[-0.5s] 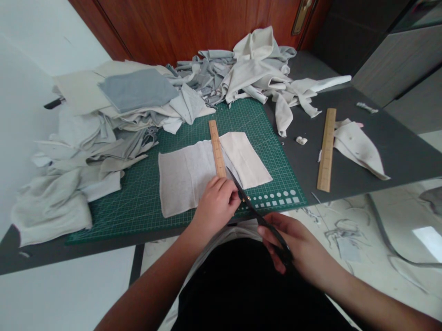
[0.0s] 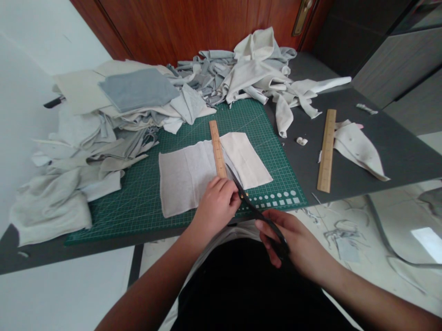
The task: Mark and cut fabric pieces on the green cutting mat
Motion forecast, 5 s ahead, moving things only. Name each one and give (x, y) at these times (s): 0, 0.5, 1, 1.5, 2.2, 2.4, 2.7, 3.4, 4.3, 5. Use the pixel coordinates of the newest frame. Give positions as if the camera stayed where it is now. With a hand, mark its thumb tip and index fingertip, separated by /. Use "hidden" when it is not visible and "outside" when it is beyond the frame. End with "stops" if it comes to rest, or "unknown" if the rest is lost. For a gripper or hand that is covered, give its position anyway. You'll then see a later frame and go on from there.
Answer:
black scissors: (254, 211) (250, 205) (246, 201) (242, 195) (237, 186) (235, 184) (234, 181) (228, 173) (222, 159) (222, 156)
wooden ruler: (221, 166) (220, 166) (220, 167) (219, 166) (219, 166) (218, 165) (219, 166) (218, 167) (216, 166) (211, 163)
left hand: (233, 194)/(236, 198) (233, 195)/(236, 198) (234, 196)/(234, 199) (235, 195)/(233, 199) (235, 196)/(233, 200) (234, 195)/(232, 201) (234, 196)/(234, 201) (236, 198)/(237, 201) (234, 197)/(236, 199) (231, 191)/(233, 179)
right hand: (253, 221)/(262, 232) (248, 213)/(255, 225) (247, 211)/(255, 223) (242, 205)/(250, 215) (238, 192)/(246, 207) (236, 191)/(244, 204) (232, 187)/(243, 201) (226, 177)/(238, 193) (220, 156)/(233, 177) (219, 154)/(230, 174)

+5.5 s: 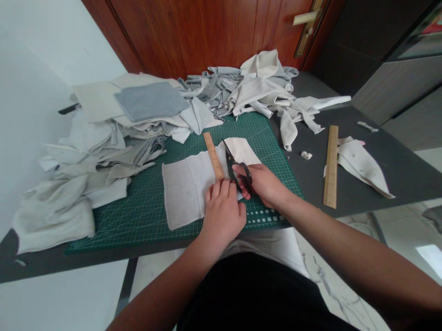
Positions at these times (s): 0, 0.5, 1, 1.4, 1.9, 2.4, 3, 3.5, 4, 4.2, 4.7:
black scissors: (235, 168) (237, 166) (237, 160) (278, 156) (306, 157) (305, 154) (305, 160) stops
wooden ruler: (220, 175) (219, 175) (219, 175) (217, 174) (214, 182) (177, 189) (129, 199) stops
light grey fabric piece: (193, 188) (193, 188) (193, 188) (195, 188) (195, 188) (195, 188) (196, 189) (204, 213) (163, 66) (187, 172) (200, 204)
left hand: (237, 201)/(239, 189) (236, 200)/(238, 187) (236, 201)/(238, 186) (229, 195)/(229, 181) (216, 182)/(220, 170) unknown
right hand: (229, 163)/(239, 182) (231, 163)/(242, 177) (228, 156)/(239, 168) (278, 162)/(282, 172) (305, 170)/(309, 171) (302, 167)/(312, 167) (233, 233)/(221, 211) (251, 226)/(248, 227) (267, 28)/(263, 35) (251, 201)/(245, 194) (234, 190)/(235, 193)

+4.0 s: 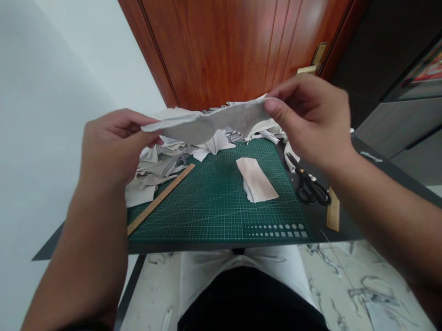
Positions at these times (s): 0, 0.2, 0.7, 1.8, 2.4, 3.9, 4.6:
light grey fabric piece: (207, 124) (210, 181) (213, 210) (204, 210) (216, 220) (233, 219) (282, 153)
left hand: (167, 132)/(162, 127) (178, 203)/(180, 201) (185, 206)/(182, 214) (194, 223)/(192, 212) (194, 233)/(209, 224) (235, 215)/(230, 216) (256, 210)/(259, 180)
right hand: (262, 109)/(261, 110) (253, 206)/(249, 202) (242, 202)/(242, 205) (211, 241)/(212, 207) (227, 220)/(229, 228) (249, 232)/(239, 229) (285, 153)/(294, 147)

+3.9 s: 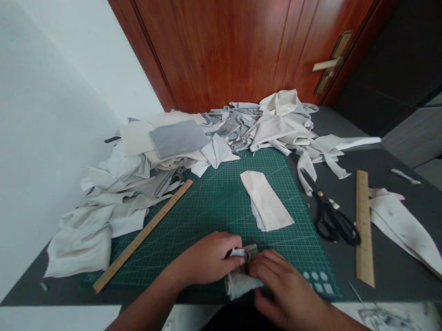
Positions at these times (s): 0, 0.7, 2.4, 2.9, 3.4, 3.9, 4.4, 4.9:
light grey fabric piece: (242, 274) (310, 191) (304, 126) (301, 124) (298, 123) hidden hidden hidden
cream and grey fabric offcut: (265, 201) (267, 200) (248, 210) (246, 209) (247, 211) (249, 225) (271, 233) (261, 230)
left hand: (243, 261)/(236, 262) (267, 248)/(271, 209) (246, 200)/(245, 188) (244, 197)/(244, 187) (244, 200)/(244, 189) (252, 209)/(250, 197) (259, 225)/(250, 221) (256, 221)/(246, 221)
right hand: (262, 288)/(249, 284) (313, 189)/(321, 177) (310, 133)/(311, 133) unknown

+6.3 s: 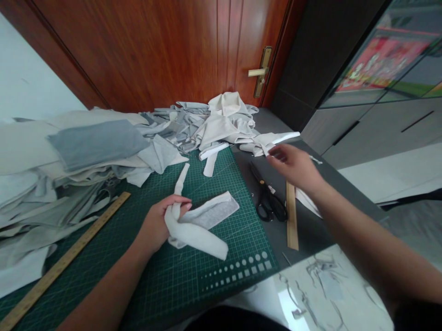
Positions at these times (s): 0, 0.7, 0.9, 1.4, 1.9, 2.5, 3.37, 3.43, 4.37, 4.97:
cream and grey fabric offcut: (211, 212) (218, 209) (218, 207) (222, 208) (231, 215) hidden hidden hidden (99, 274) (170, 289)
white fabric strip: (185, 231) (198, 233) (198, 233) (209, 235) (221, 244) (231, 249) (253, 212) (252, 216) (283, 203) (297, 197)
pink tailor's chalk: hidden hidden hidden (319, 180) (345, 174) hidden hidden hidden hidden hidden
left hand: (192, 206)/(190, 204) (201, 207)/(197, 205) (202, 207)/(197, 205) (206, 211)/(203, 207) (207, 221)/(213, 207) (225, 245)/(233, 229) (190, 236)/(189, 220) (196, 240)/(195, 223) (92, 231)/(95, 210) (157, 248)/(143, 254)
right hand: (268, 160)/(267, 157) (302, 184)/(303, 174) (311, 178)/(303, 177) (305, 181)/(309, 181) (328, 175)/(332, 173) (221, 258)/(213, 204) (235, 220)/(236, 214) (235, 221)/(237, 216) unknown

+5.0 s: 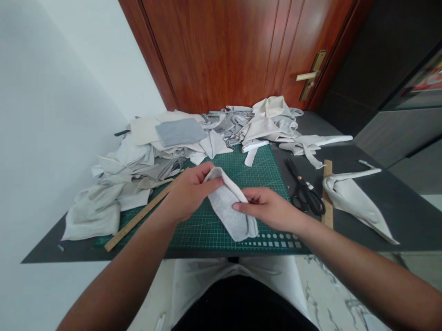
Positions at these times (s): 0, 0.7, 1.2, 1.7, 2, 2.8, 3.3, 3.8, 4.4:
black scissors: (303, 190) (303, 190) (303, 190) (303, 190) (291, 186) (308, 190) (312, 188) stops
cream and grey fabric offcut: (231, 204) (260, 208) (355, 182) (355, 180) stops
left hand: (226, 181)/(217, 184) (221, 189)/(217, 194) (149, 162)/(144, 155) (152, 170)/(148, 164) (150, 169)/(146, 163) (162, 163)/(161, 155) (183, 144)/(176, 131) (181, 144)/(179, 137) (161, 139)/(172, 136)
right hand: (232, 208)/(232, 212) (258, 198)/(257, 201) (359, 164)/(361, 169) unknown

